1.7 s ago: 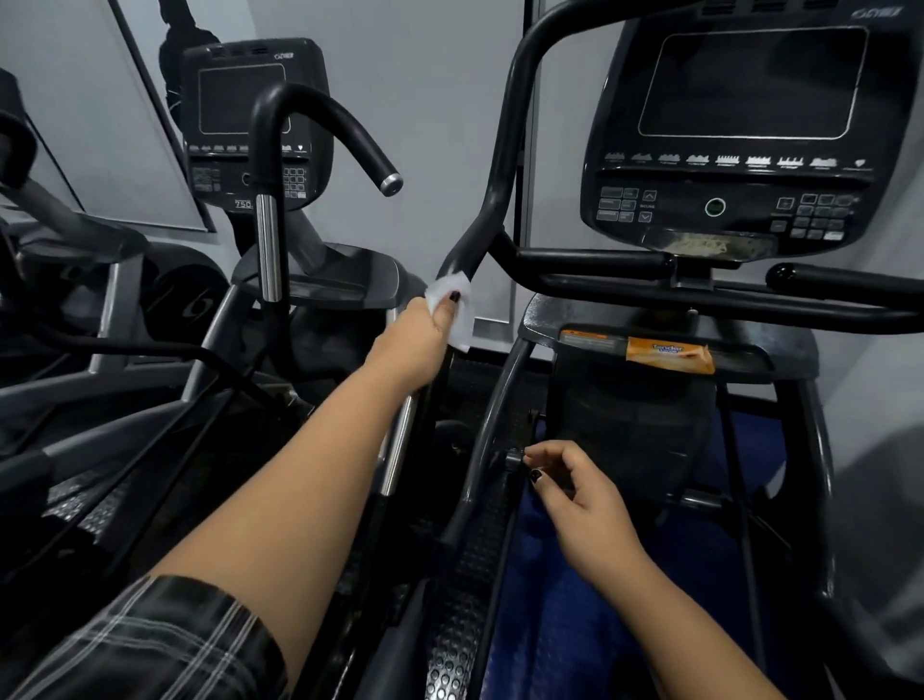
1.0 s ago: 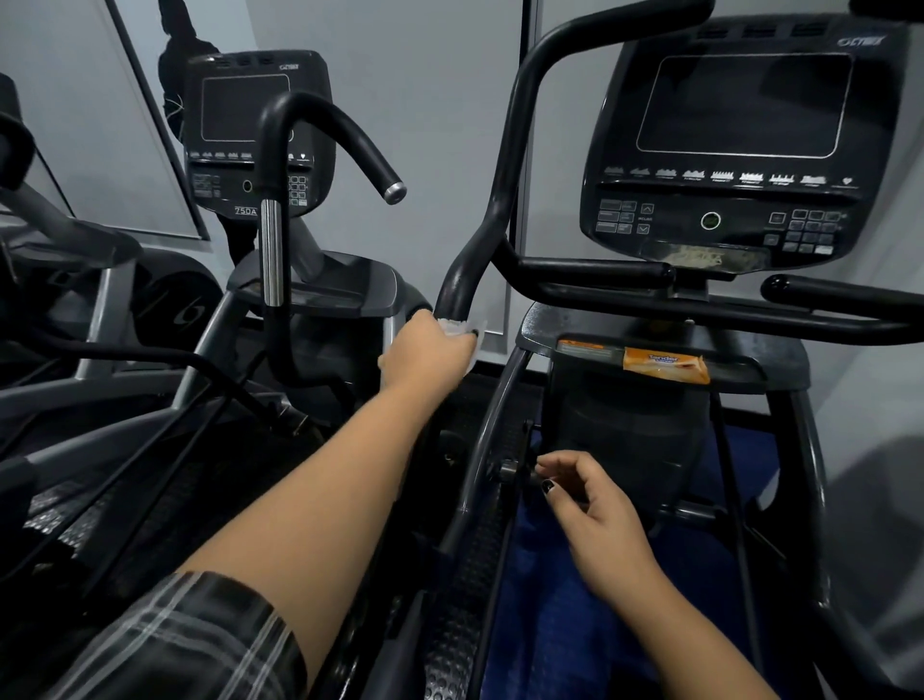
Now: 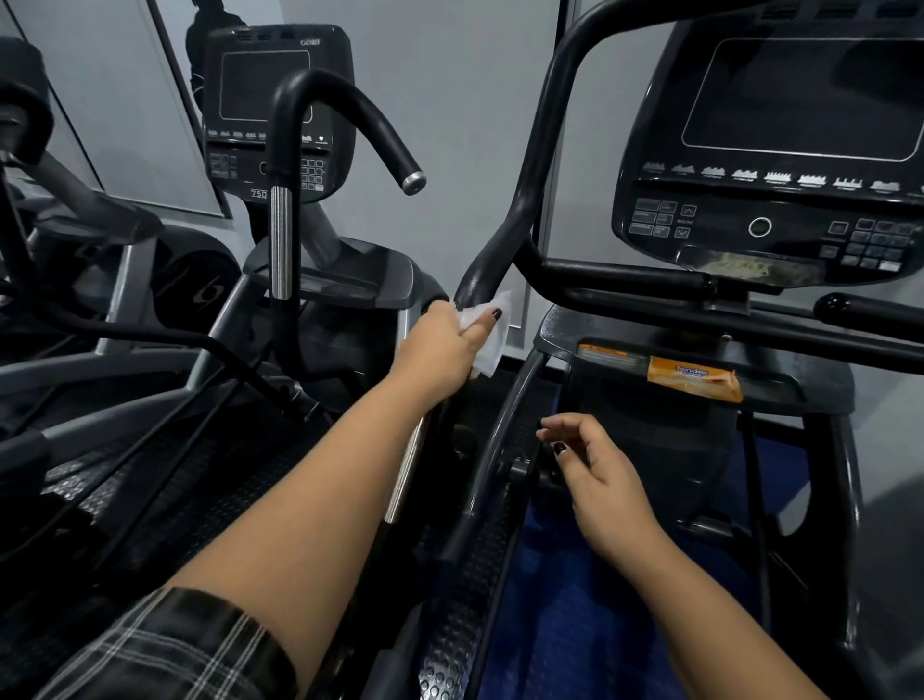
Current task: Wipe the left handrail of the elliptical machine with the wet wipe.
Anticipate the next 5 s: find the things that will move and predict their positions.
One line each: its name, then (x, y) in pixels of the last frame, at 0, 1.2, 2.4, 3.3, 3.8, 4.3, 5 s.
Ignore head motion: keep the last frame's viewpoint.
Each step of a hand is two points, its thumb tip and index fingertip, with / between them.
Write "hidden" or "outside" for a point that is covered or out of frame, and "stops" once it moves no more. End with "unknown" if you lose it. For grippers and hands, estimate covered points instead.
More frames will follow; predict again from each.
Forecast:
white wet wipe: (489, 333) (443, 425) (444, 456) (440, 454) (421, 522) (480, 365) (422, 522)
left hand: (499, 305)/(465, 335) (448, 450)/(405, 396) (447, 443)/(425, 434) (452, 479)/(454, 480) (427, 530)/(411, 497) (489, 359)/(465, 352) (437, 521)/(439, 522)
right hand: (559, 448)/(539, 428) (567, 495)/(547, 470) (561, 500)/(540, 480) (577, 535)/(551, 515) (556, 518)/(531, 495) (565, 512)/(541, 494) (555, 540)/(529, 519)

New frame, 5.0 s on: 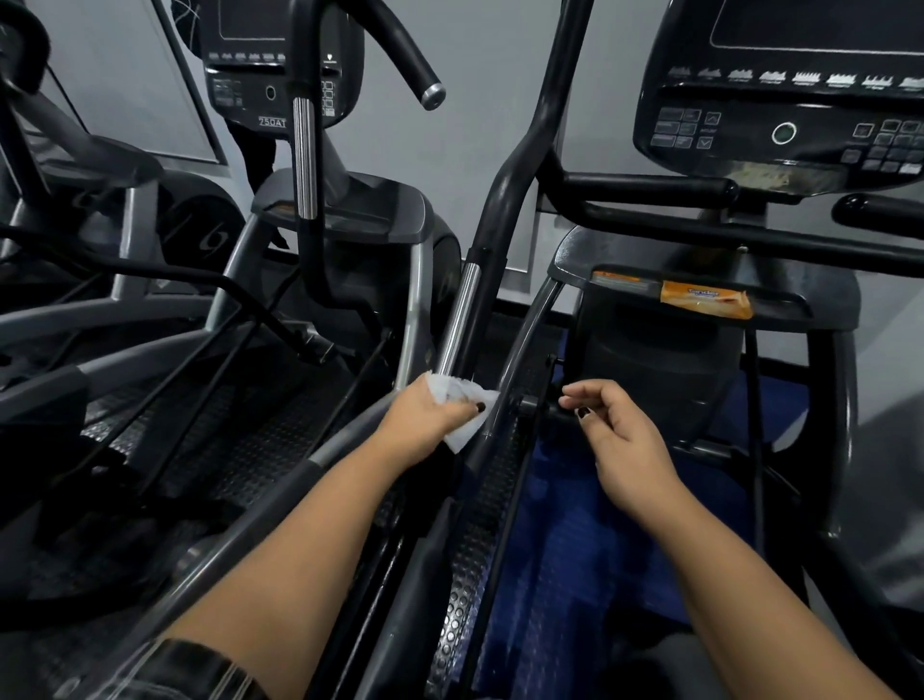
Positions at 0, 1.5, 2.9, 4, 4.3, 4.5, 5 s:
white wet wipe: (462, 407) (463, 431) (456, 438) (398, 559) (405, 570) (409, 559) (431, 524)
left hand: (475, 407)/(478, 405) (471, 418)/(447, 416) (445, 437)/(409, 419) (401, 583)/(364, 547) (382, 587)/(357, 553) (396, 549)/(378, 532) (449, 533)/(406, 504)
right hand: (585, 415)/(563, 394) (580, 487)/(556, 467) outside outside outside outside outside

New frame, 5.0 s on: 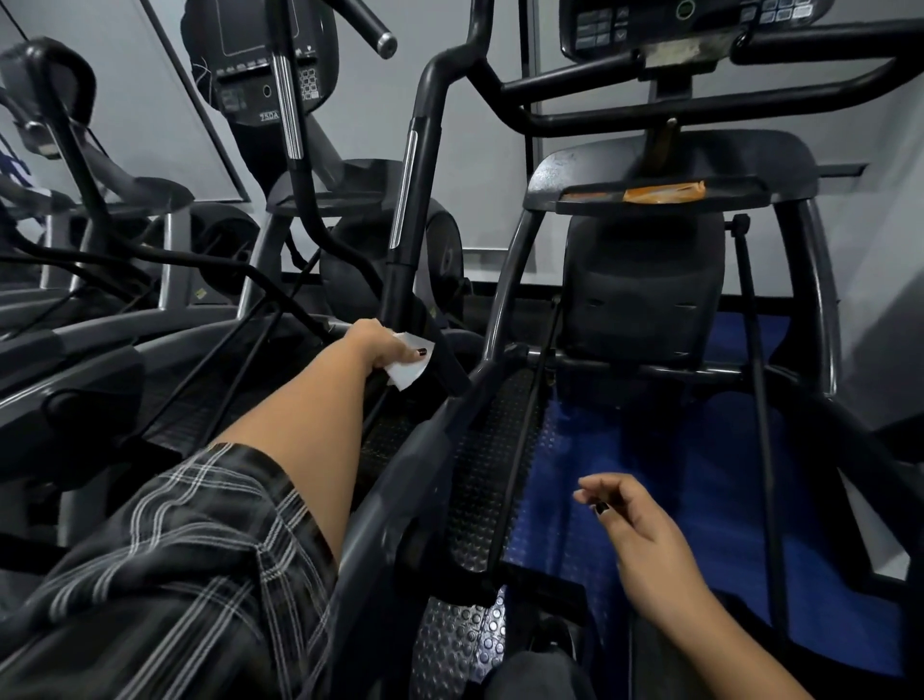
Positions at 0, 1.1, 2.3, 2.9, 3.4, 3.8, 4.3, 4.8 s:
white wet wipe: (409, 361) hidden (314, 497) (322, 492) (329, 488) (275, 581) (328, 512) (272, 591)
left hand: (422, 360)/(388, 352) (383, 372)/(367, 352) (331, 504)/(321, 506) (339, 443)/(315, 433) (337, 476)/(307, 462) (276, 571)/(239, 563) (317, 515)/(284, 481) (276, 583)/(270, 574)
right hand: (605, 510)/(580, 490) (594, 508)/(568, 488) (581, 581)/(547, 561) (547, 575)/(516, 558) (527, 691)/(488, 679) outside outside outside

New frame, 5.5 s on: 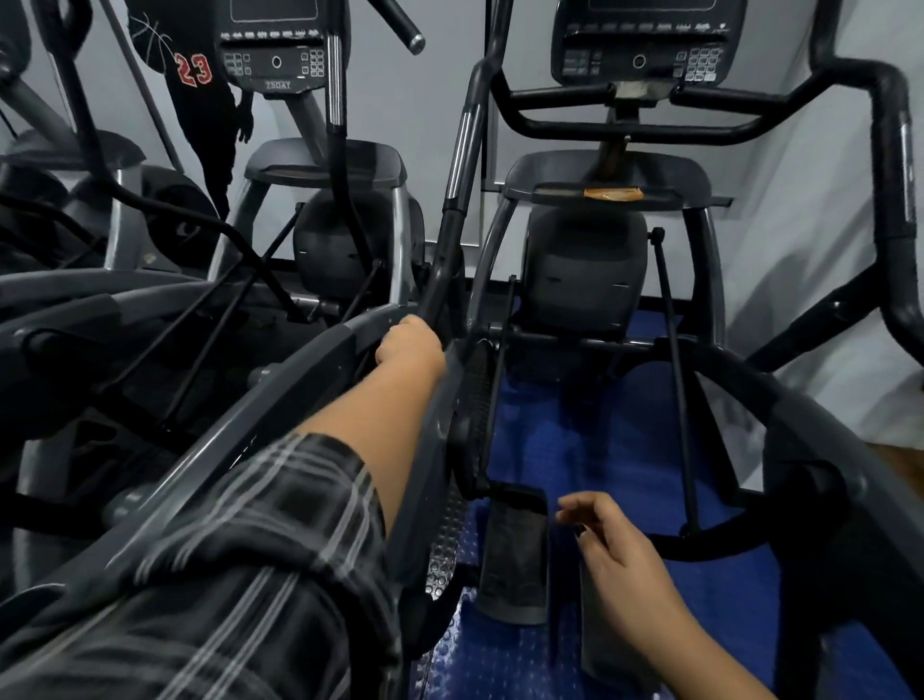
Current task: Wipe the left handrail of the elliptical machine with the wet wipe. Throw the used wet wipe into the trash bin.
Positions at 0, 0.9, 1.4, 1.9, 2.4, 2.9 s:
white wet wipe: hidden (394, 428) (465, 507) outside outside outside
left hand: (431, 356)/(405, 330) (411, 438)/(407, 433) (477, 486)/(471, 495) outside outside outside
right hand: (582, 531)/(558, 512) (548, 593)/(518, 575) (568, 614)/(562, 592) outside outside outside

